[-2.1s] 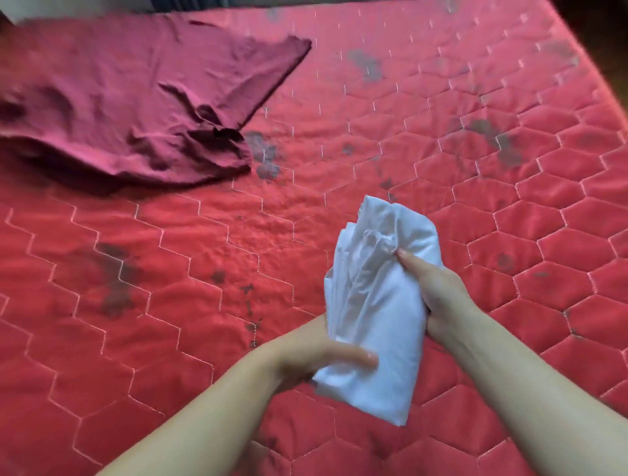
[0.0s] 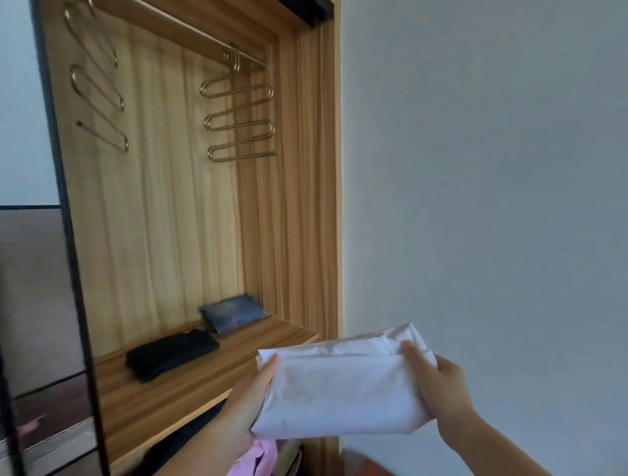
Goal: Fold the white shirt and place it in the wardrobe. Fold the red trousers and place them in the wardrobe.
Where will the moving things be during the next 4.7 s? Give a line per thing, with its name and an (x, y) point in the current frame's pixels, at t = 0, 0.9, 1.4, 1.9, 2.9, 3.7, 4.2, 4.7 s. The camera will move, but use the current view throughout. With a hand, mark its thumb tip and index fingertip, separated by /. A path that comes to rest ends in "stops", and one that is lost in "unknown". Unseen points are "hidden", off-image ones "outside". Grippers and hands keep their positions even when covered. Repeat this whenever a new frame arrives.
folded white shirt: (343, 388) (217, 351) (176, 329) (170, 356) (161, 326) hidden hidden hidden
left hand: (283, 357)/(286, 373) (162, 346)/(157, 362) (128, 320)/(124, 333) (124, 354)/(125, 363) (233, 333)/(237, 318) outside unknown
right hand: (407, 345)/(403, 371) (252, 320)/(253, 339) (206, 301)/(202, 305) (197, 330)/(201, 335) (279, 335)/(286, 321) outside unknown

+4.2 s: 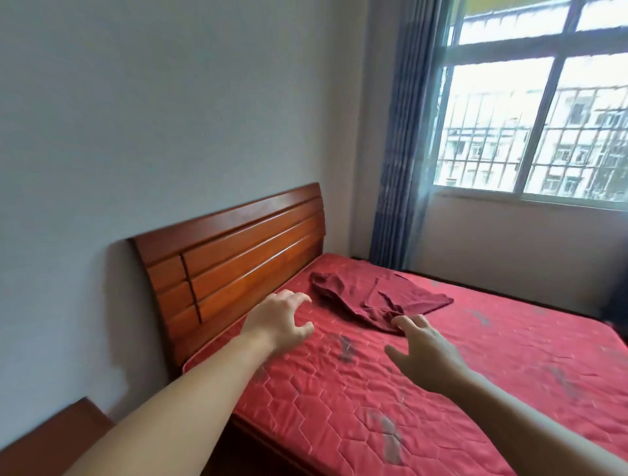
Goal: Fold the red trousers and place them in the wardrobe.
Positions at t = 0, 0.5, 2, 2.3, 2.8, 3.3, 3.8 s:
dark red trousers: (375, 293) (375, 293) (375, 293) (375, 293) (370, 302) (367, 315) (382, 313)
left hand: (313, 319)/(311, 294) (347, 304)/(344, 288) (337, 299)/(338, 297) (342, 315)/(343, 310) (339, 313)/(340, 314) (359, 340)/(354, 341) (365, 327)/(369, 321)
right hand: (382, 342)/(391, 314) (407, 322)/(414, 303) (362, 311)/(368, 311) (353, 323)/(355, 320) (350, 318)/(348, 318) (367, 340)/(370, 343) (419, 337)/(420, 338)

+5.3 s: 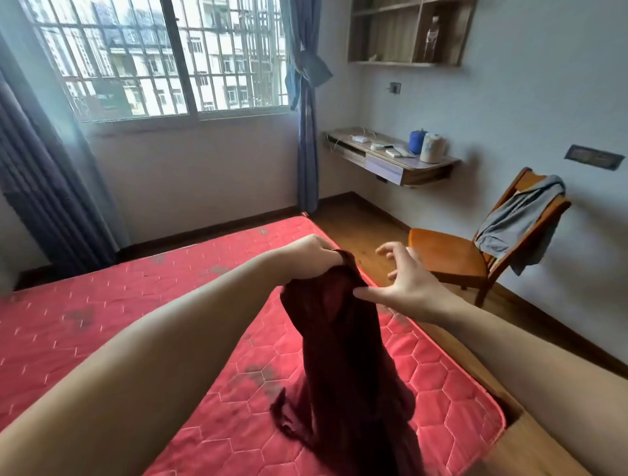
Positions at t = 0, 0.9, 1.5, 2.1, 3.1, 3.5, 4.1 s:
dark red trousers: (343, 368) (297, 347) (273, 340) (232, 366) (206, 271) (219, 348) (224, 414)
left hand: (339, 260)/(341, 274) (253, 281)/(257, 285) (185, 273)/(180, 262) (97, 319)/(96, 309) (109, 235)/(115, 230) (160, 431)/(167, 423) outside
right hand: (353, 293)/(371, 256) (351, 224)/(354, 230) (349, 259)/(351, 265) (303, 259)/(303, 271) (268, 218)/(267, 227) (285, 374)/(288, 387) (312, 474)/outside

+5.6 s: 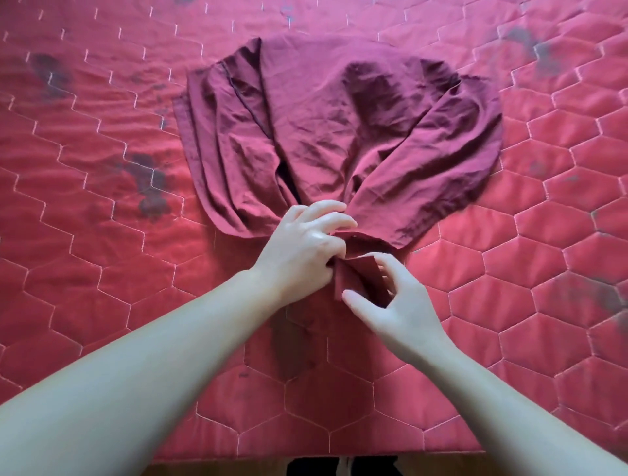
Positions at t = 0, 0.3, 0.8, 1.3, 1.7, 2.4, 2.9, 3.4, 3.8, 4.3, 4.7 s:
dark red trousers: (339, 152) (346, 147) hidden hidden hidden hidden (356, 215) (360, 241) (342, 206) (344, 193) (337, 172)
left hand: (326, 262)/(335, 267) (336, 242)/(341, 239) unknown
right hand: (343, 295)/(348, 263) (403, 289)/(397, 293) unknown

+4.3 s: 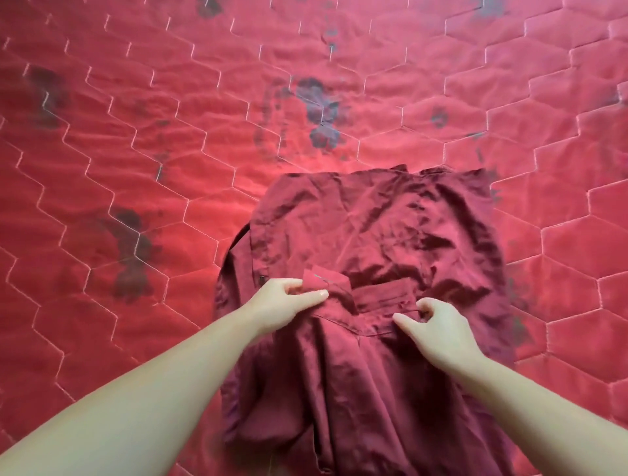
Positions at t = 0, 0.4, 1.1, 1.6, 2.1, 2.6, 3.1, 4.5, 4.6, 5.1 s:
dark red trousers: (368, 319) (364, 299) (358, 298) (362, 301) (357, 300) (347, 289) (304, 272) (330, 294) (330, 294) (334, 298)
left hand: (327, 292)/(328, 294) (302, 198)/(300, 191) (279, 210)/(272, 230) (276, 191)/(275, 212) (225, 198)/(230, 179) (219, 212)/(216, 195) (194, 215)/(200, 192) (334, 340)/(336, 305) (340, 347)/(335, 305) (452, 392)/(430, 345)
right hand: (395, 312)/(411, 320) (404, 193)/(406, 195) (329, 261)/(336, 226) (329, 262)/(335, 227) (322, 248)/(334, 225) (294, 196)/(303, 203) (214, 196)/(217, 200) (377, 339)/(384, 300) (430, 357)/(447, 317) (462, 360)/(465, 365)

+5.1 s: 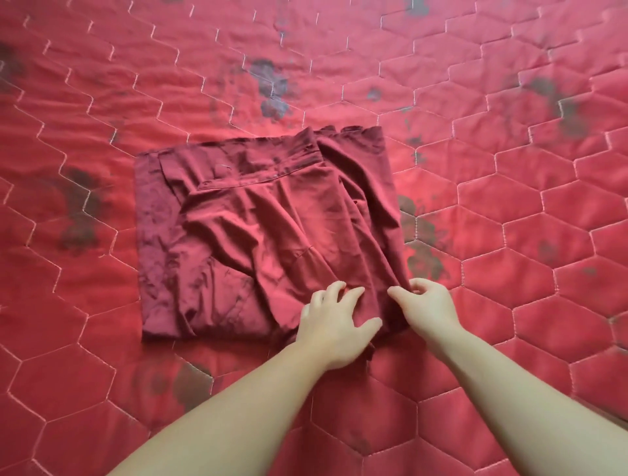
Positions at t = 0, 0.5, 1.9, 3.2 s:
dark red trousers: (275, 240) (275, 238) (204, 248) (192, 232)
left hand: (377, 315)/(362, 281) (341, 332)/(360, 290) (152, 286)/(141, 268) (156, 331)/(163, 319)
right hand: (388, 290)/(391, 297) (375, 300)/(381, 300) (201, 247)/(212, 250) (195, 302)/(194, 304)

